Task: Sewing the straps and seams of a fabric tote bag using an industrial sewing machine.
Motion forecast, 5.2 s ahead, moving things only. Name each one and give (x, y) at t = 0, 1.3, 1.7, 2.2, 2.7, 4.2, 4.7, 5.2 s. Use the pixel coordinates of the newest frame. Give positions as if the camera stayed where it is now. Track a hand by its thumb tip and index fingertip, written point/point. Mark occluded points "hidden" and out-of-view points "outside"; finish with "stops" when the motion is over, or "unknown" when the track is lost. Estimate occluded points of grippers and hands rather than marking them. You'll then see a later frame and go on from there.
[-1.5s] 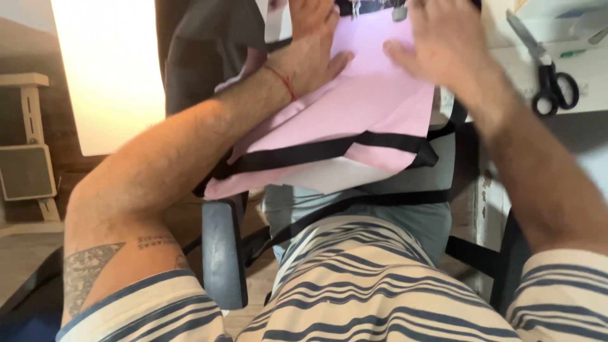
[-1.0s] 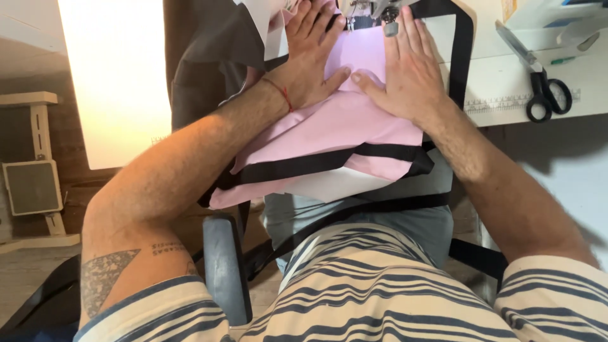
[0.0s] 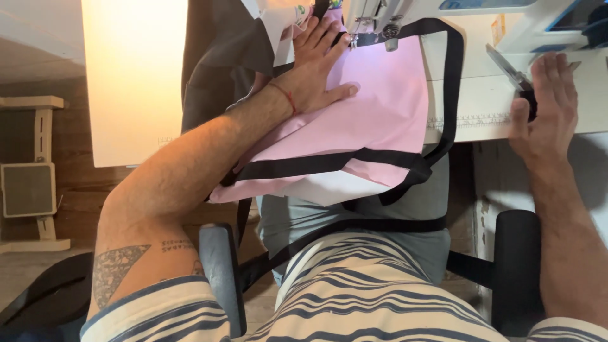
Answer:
right hand: (517, 101)/(539, 66) (518, 92)/(541, 56) (506, 101)/(557, 56) (504, 108)/(559, 65) (519, 92)/(543, 62) stops

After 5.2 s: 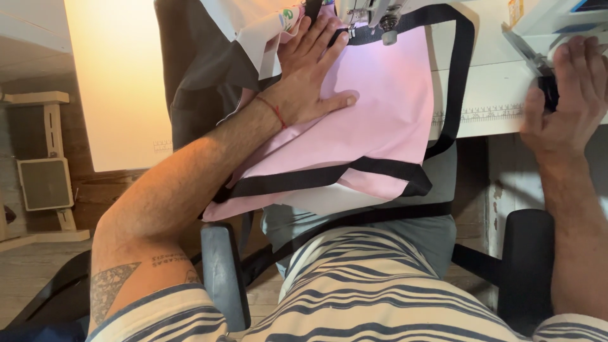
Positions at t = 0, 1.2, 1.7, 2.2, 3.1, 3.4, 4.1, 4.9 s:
pink tote bag with black straps: (325, 116) (261, 86) (251, 72) (242, 59) (253, 50) (262, 51) (272, 56) (272, 57)
left hand: (356, 100)/(342, 35) (109, 31)/(103, 19) unknown
right hand: (535, 90)/(560, 53) (380, 141)/(372, 110) (281, 175)/(272, 125) (340, 99)/(331, 84) (354, 87)/(348, 65) (356, 94)/(341, 72) stops

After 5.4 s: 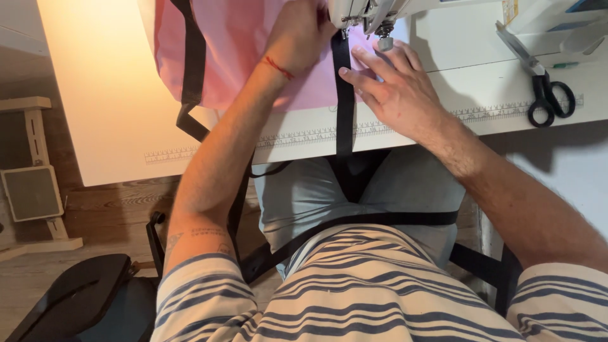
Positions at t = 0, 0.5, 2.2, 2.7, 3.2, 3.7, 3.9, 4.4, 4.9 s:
pink tote bag with black straps: (266, 52) (279, 51) (265, 50) (267, 42) (266, 39) (265, 39) (261, 39) (262, 24) (265, 22)
left hand: (339, 20)/(330, 19) outside/(334, 10) outside/(327, 10) (324, 81)/(337, 62) (342, 84)/(347, 53) (337, 86)/(339, 64) (334, 80)/(337, 73) (341, 75)/(339, 26) (341, 83)/(330, 32)
right hand: (360, 93)/(345, 74) (360, 97)/(345, 75) (363, 94)/(345, 73) (379, 84)/(365, 75) (374, 91)/(367, 77) (355, 89)/(353, 57) (356, 89)/(355, 55) (357, 106)/(353, 63) (518, 75)/(552, 39)

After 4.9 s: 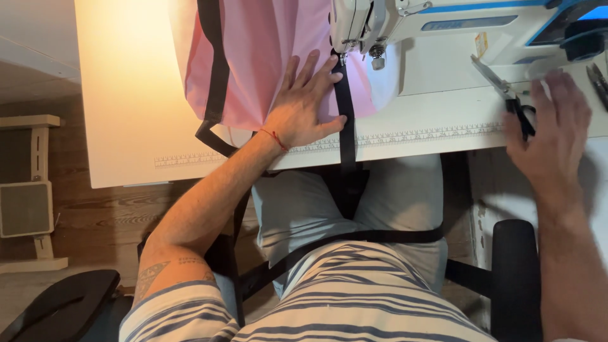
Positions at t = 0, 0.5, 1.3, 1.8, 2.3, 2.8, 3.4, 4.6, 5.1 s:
pink tote bag with black straps: (274, 65) (272, 69) (273, 74) (275, 73) (274, 72) (271, 72) (270, 74) (262, 75) (258, 75)
left hand: (343, 121)/(333, 75) (340, 121)/(330, 73) (341, 122)/(331, 74) (342, 122)/(331, 75) (343, 121)/(332, 76) (340, 122)/(331, 71) (346, 108)/(334, 55) (347, 108)/(328, 43) unknown
right hand: (506, 118)/(535, 89) (494, 134)/(531, 94) (508, 120)/(547, 78) (515, 114)/(530, 82) (513, 114)/(538, 83) (355, 162)/(352, 114) (350, 155)/(355, 105) (356, 137)/(354, 95) (355, 134)/(353, 92)

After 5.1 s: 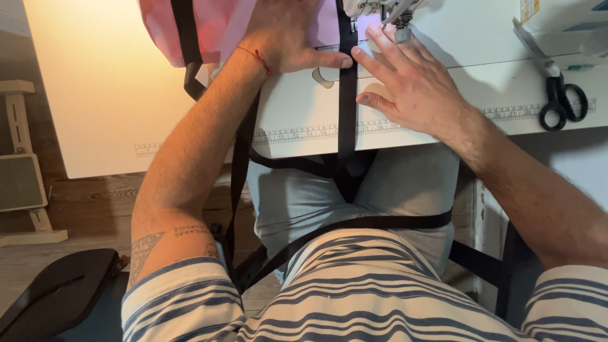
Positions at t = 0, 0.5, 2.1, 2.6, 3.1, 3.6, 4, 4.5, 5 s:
pink tote bag with black straps: (247, 27) (245, 23) (247, 21) (249, 21) (250, 19) (252, 17) (252, 16) (252, 14) (248, 17)
right hand: (359, 101)/(359, 50) (551, 95)/(577, 63) (552, 86)/(581, 64) (549, 89)/(585, 60) (544, 103)/(603, 63) (546, 101)/(597, 67) (539, 109)/(588, 72) (388, 157)/(392, 116) (395, 55)/(410, 31)

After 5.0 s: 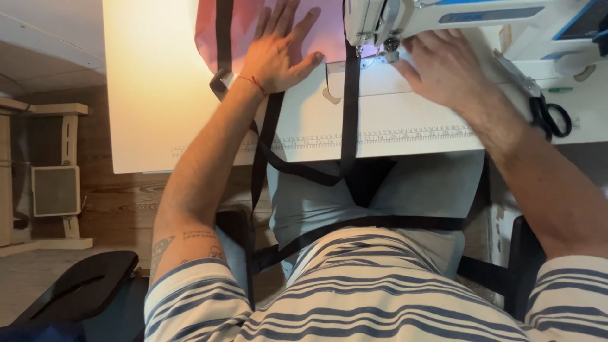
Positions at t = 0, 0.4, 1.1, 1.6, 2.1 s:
pink tote bag with black straps: (271, 34) (272, 42) (253, 72) (256, 123) (261, 130)
left hand: (320, 56)/(313, 9) (323, 67)/(307, 18) (302, 120)/(296, 63) (346, 171)/(314, 111) (333, 109)/(338, 60)
right hand: (396, 68)/(410, 48) (395, 37)/(399, 30) (390, 39)/(385, 29) (404, 64)/(408, 58) (360, 127)/(349, 103)

